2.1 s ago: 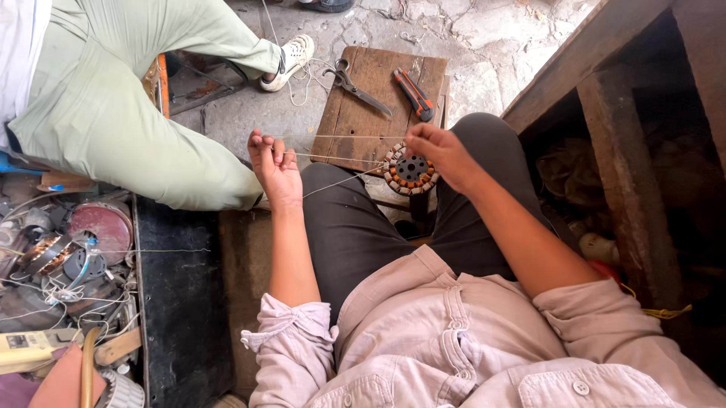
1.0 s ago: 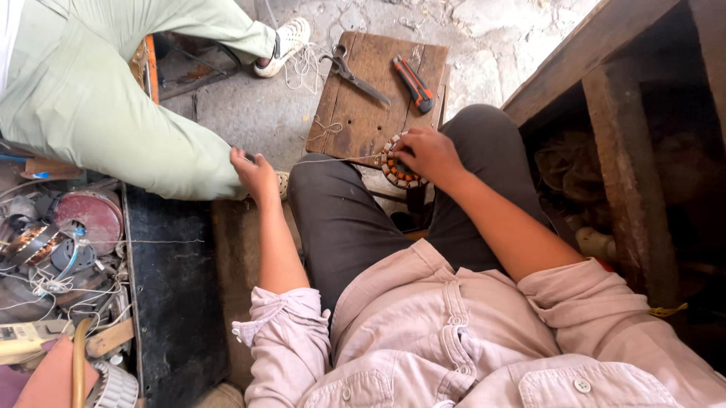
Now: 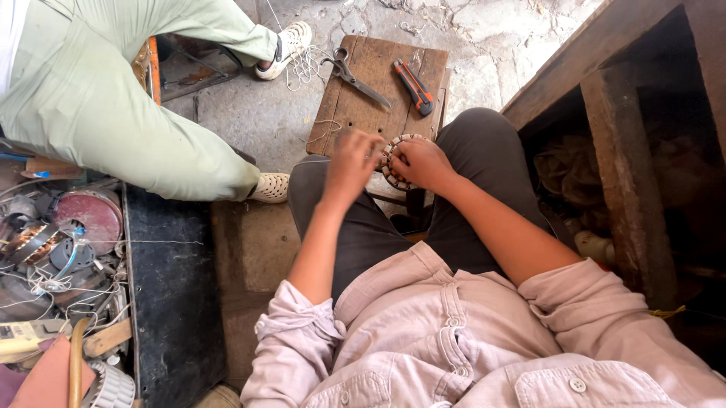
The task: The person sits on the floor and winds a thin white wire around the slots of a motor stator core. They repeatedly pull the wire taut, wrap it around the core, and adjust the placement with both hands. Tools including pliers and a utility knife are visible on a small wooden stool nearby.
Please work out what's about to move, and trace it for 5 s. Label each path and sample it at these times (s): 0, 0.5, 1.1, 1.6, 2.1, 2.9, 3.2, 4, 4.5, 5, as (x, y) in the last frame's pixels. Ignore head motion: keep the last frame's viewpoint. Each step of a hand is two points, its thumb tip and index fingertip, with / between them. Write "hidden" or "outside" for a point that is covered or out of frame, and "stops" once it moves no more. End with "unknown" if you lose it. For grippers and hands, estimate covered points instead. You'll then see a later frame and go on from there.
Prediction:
thin white winding string: (329, 131) (332, 128) (361, 153) (369, 109) (318, 168) (342, 108) (348, 106) (348, 109) (343, 108) (342, 150)
left hand: (379, 156)/(378, 143) (393, 152)/(383, 154) (311, 119)/(329, 150) (258, 121)/(278, 152) (230, 149)/(228, 140) (316, 124)/(309, 117) (372, 150)/(371, 133) (391, 172)/(387, 154) (374, 138)/(379, 153) (266, 123)/(272, 116)
right hand: (393, 158)/(400, 163) (401, 162)/(402, 149) (393, 149)/(401, 158) (553, 79)/(512, 96) (417, 120)/(419, 101) (394, 165)/(399, 162) (389, 164)/(393, 158) (394, 146)/(396, 141) (399, 163)/(394, 155) (464, 96)/(430, 132)

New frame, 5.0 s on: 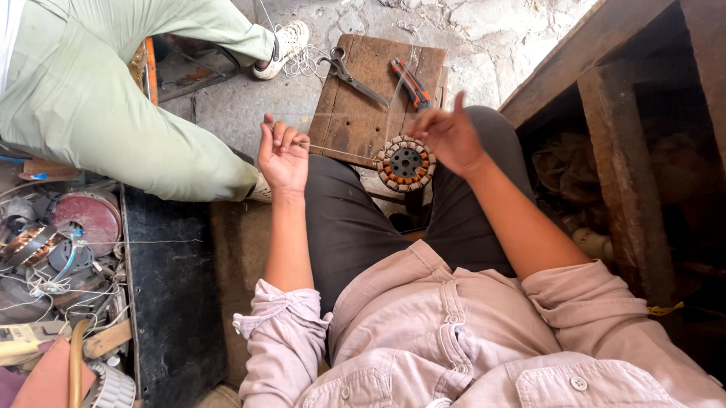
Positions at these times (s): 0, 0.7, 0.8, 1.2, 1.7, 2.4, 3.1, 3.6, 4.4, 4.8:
round motor stator with copper coils: (406, 163) (406, 163) (406, 163) (406, 163) (407, 170) (406, 154) (402, 153) (394, 154) (383, 157) (382, 147)
thin white winding string: (338, 151) (318, 160) (317, 160) (319, 166) (327, 144) (330, 147) (319, 151) (323, 146) (329, 144) (328, 134)
left hand: (262, 123)/(267, 116) (221, 147)/(205, 144) (221, 149)/(206, 143) (239, 146)/(236, 138) (286, 140)/(283, 152) (286, 147)/(272, 139) (244, 150)/(244, 147) (270, 165)/(272, 162) (304, 160)/(302, 141) (322, 156)/(320, 149)
right hand: (461, 96)/(427, 133) (527, 66)/(506, 85) (525, 64)/(514, 68) (433, 111)/(430, 106) (400, 175)/(400, 160) (405, 192)/(385, 157) (390, 161)/(397, 111) (382, 154)/(397, 104) (380, 196)/(368, 150) (385, 188)/(369, 143)

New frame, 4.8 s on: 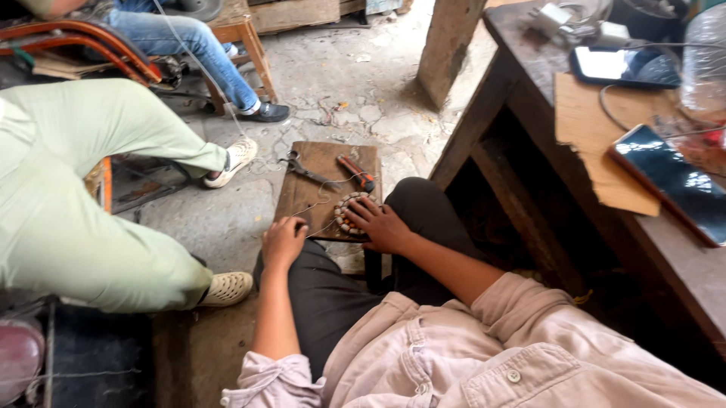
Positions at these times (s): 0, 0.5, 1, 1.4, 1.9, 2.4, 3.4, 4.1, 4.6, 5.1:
round motor stator with copper coils: (357, 213) (358, 214) (364, 206) (366, 203) (368, 202) (363, 196) (350, 203) (352, 201) (356, 200) (359, 202)
thin white winding string: (309, 209) (313, 208) (331, 208) (328, 194) (341, 181) (327, 185) (299, 202) (298, 203) (304, 200) (306, 203)
left hand: (305, 228)/(301, 223) (313, 226)/(306, 223) (316, 220)/(310, 217) (319, 217)/(313, 218) (337, 210)/(332, 206) (333, 215)/(328, 208) (341, 221)/(330, 200) (338, 210)/(334, 206) (343, 211)/(336, 204) (346, 222)/(349, 212)
right hand: (364, 249)/(346, 211) (373, 254)/(347, 210) (359, 251)/(353, 208) (363, 251)/(353, 209) (363, 242)/(354, 210) (359, 221)/(352, 206) (341, 209)/(344, 204) (345, 209)/(345, 202) (348, 211)/(352, 208) (350, 201)/(351, 197)

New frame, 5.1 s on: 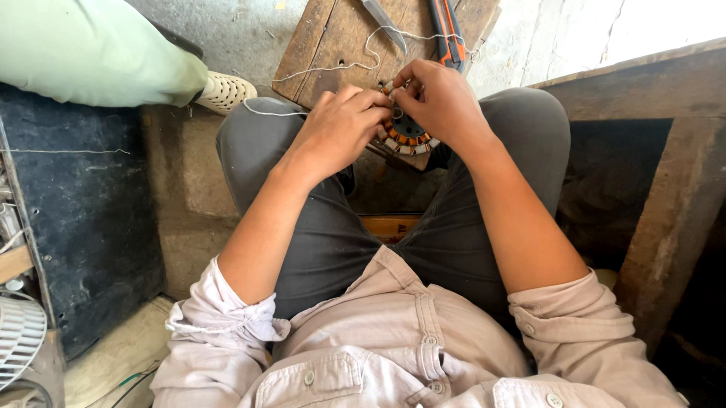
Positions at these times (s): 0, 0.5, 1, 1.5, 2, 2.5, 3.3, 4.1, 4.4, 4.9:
thin white winding string: (327, 69) (320, 74) (322, 69) (321, 69) (317, 68) (310, 70) (348, 67) (335, 64) stops
left hand: (376, 131)/(387, 117) (374, 111)/(384, 89) (378, 112)/(380, 100) (388, 112)/(374, 97) (395, 117)/(390, 111) (375, 87)/(378, 91) (359, 72)/(341, 53) (370, 225)/(374, 208) (366, 247)/(363, 237) (375, 226)/(365, 223)
right hand: (397, 96)/(403, 87) (396, 116)/(403, 104) (394, 106)/(404, 101) (382, 95)/(382, 93) (401, 69)/(382, 77) (385, 93)/(390, 94) (399, 67)/(399, 85) (385, 86)/(397, 92) stops

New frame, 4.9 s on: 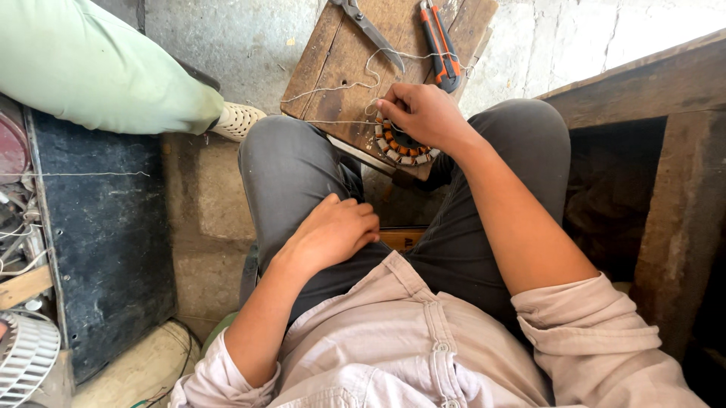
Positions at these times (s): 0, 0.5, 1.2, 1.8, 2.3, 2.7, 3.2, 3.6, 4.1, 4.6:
thin white winding string: (335, 88) (335, 89) (339, 89) (338, 85) (334, 87) (338, 88) (338, 87) (337, 87) (378, 73) (367, 79)
left hand: (377, 238)/(367, 235) (386, 206)/(375, 205) (392, 227)/(379, 218) (405, 218)/(399, 216) (430, 229)/(423, 224) (389, 199)/(397, 188) (351, 194)/(339, 203) (362, 177)/(350, 182) (398, 121)/(377, 89) (370, 109)/(379, 117)
right hand: (377, 105)/(392, 112) (380, 105)/(393, 110) (381, 105)/(395, 108) (382, 102)/(393, 104) (380, 102)/(395, 106) (385, 105)/(398, 107) (383, 102)/(399, 106) (384, 103)/(397, 105) (435, 54)/(415, 79) (415, 94)/(408, 124)

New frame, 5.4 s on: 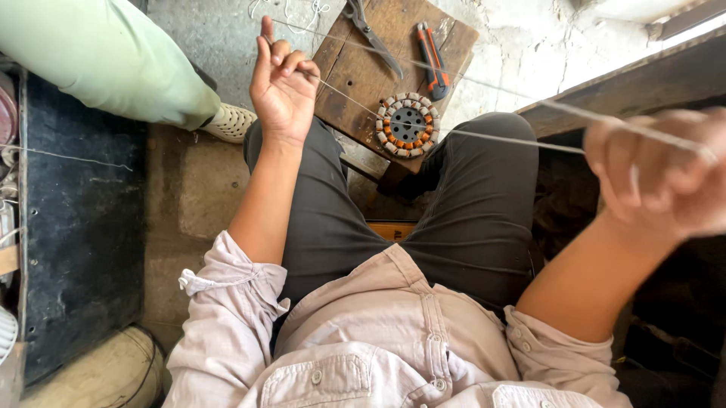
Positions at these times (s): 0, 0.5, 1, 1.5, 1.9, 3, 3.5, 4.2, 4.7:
round motor stator with copper coils: (407, 125) (407, 125) (415, 126) (407, 128) (402, 124) (415, 120) (414, 128) (408, 146) (413, 140)
thin white winding string: (386, 54) (334, 92) (368, 35) (347, 49) (345, 32) (349, 49) (367, 44) (346, 65) (343, 61)
left hand: (258, 41)/(266, 15) (237, 43)/(231, 13) (338, 66)/(330, 73) (329, 86)/(312, 93) (350, 94)/(328, 98) (349, 108)/(338, 103) (381, 116)/(376, 109) (378, 130)/(380, 122) (390, 127)/(390, 118)
right hand: (703, 180)/(669, 202) (554, 49)/(547, 42) (411, 130)/(414, 124) (395, 146)/(402, 140) (393, 139)/(396, 133) (400, 135)/(409, 131) (406, 137)/(411, 131) (397, 148)/(397, 140) (398, 140)/(405, 134)

